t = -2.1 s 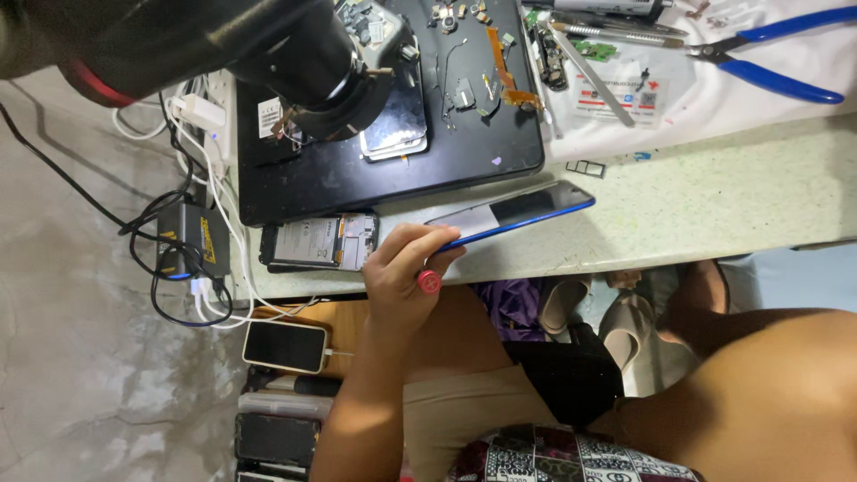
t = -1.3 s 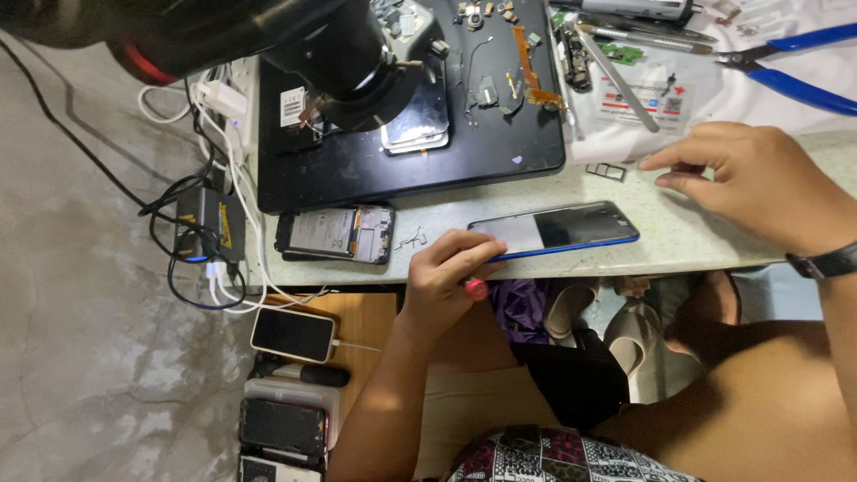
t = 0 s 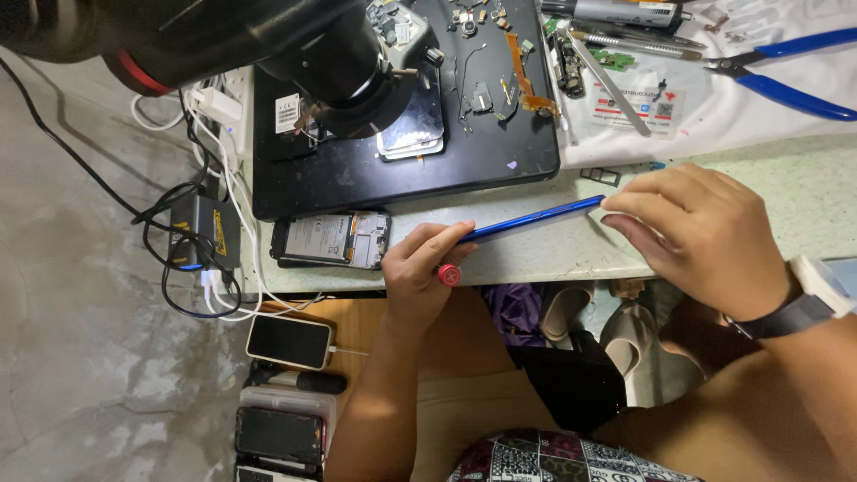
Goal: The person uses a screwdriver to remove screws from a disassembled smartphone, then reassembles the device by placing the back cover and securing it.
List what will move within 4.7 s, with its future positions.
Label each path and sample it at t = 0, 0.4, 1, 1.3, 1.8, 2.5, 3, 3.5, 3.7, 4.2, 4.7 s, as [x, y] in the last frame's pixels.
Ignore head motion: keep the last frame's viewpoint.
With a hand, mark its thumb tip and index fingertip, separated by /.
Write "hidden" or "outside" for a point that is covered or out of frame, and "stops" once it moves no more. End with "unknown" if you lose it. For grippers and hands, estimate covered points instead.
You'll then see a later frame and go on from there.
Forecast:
blue-edged smartphone frame: [525, 220] [529, 220] [541, 212] [591, 188] [614, 199] hidden hidden [649, 142] [594, 168] [590, 171] [609, 165]
red-capped screwdriver: [447, 273] [455, 272] [479, 337] [544, 322] [551, 263] [529, 219] [508, 197] [477, 218] stops
left hand: [475, 244]/[470, 221] [479, 246]/[479, 220] [507, 303]/[494, 258] [538, 273]/[550, 255] [577, 244]/[577, 212] [549, 238]/[526, 222] [512, 212]/[506, 194] [585, 249]/[568, 199] [607, 263]/[578, 190] [603, 267]/[574, 191] [589, 256]/[573, 203]
right hand: [613, 224]/[612, 206] [603, 220]/[608, 201] [620, 196]/[623, 169] [619, 199]/[644, 141] [617, 215]/[641, 123] [761, 108]/[771, 66] [779, 102]/[768, 77] [705, 110]/[644, 98] [614, 160]/[612, 112] [602, 187]/[604, 112] [628, 159]/[611, 114]

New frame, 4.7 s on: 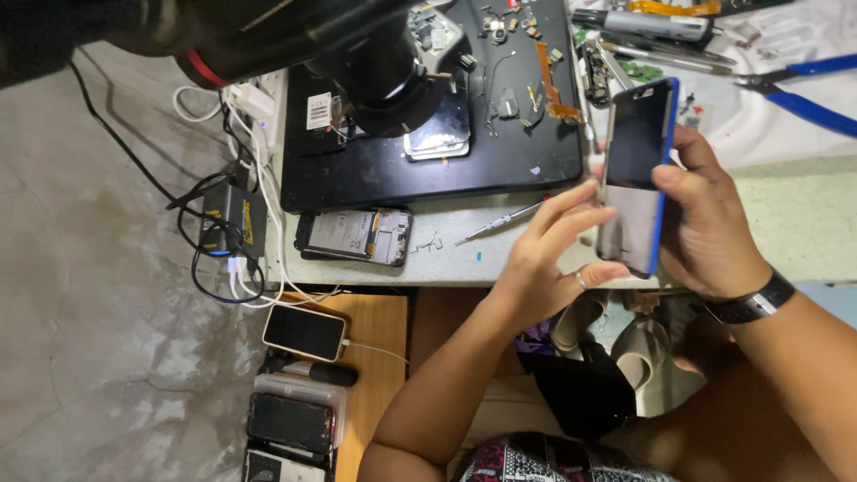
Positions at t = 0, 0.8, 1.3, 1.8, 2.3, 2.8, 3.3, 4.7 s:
blue-edged smartphone frame: [637, 177] [632, 170] [638, 166] [635, 169] [647, 158] [607, 178] [608, 180] [597, 232]
thin-framed eyeglasses: [340, 118] [340, 118] [340, 118] [304, 105] [285, 317] [372, 409] stops
left hand: [611, 265]/[600, 212] [496, 142]/[455, 135] [326, 136]/[321, 136] [278, 131]/[279, 129] [241, 348]/[244, 341] [362, 446]/[370, 447] [355, 465]/[362, 461] [545, 228]/[535, 208]
right hand: [658, 172]/[643, 127] [659, 152]/[618, 122] [668, 147]/[617, 121] [666, 150]/[616, 128] [670, 142]/[614, 134] [643, 165]/[592, 143] [639, 162]/[581, 142] [633, 259]/[601, 229]

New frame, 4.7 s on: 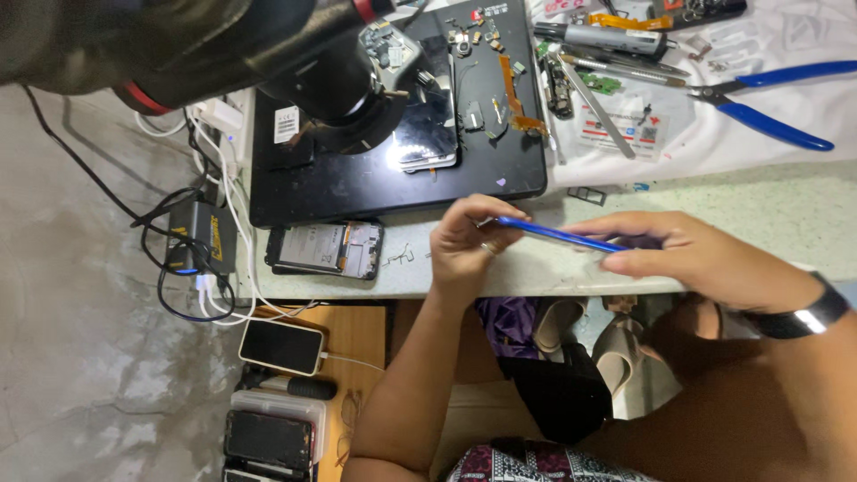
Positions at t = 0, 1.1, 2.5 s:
blue-edged smartphone frame: [569, 237] [610, 251] [577, 225]
left hand: [517, 235]/[507, 215] [534, 248]/[530, 229] [496, 235]/[485, 219]
right hand: [606, 263]/[574, 233] [618, 144]/[627, 137] [579, 131]/[573, 118]

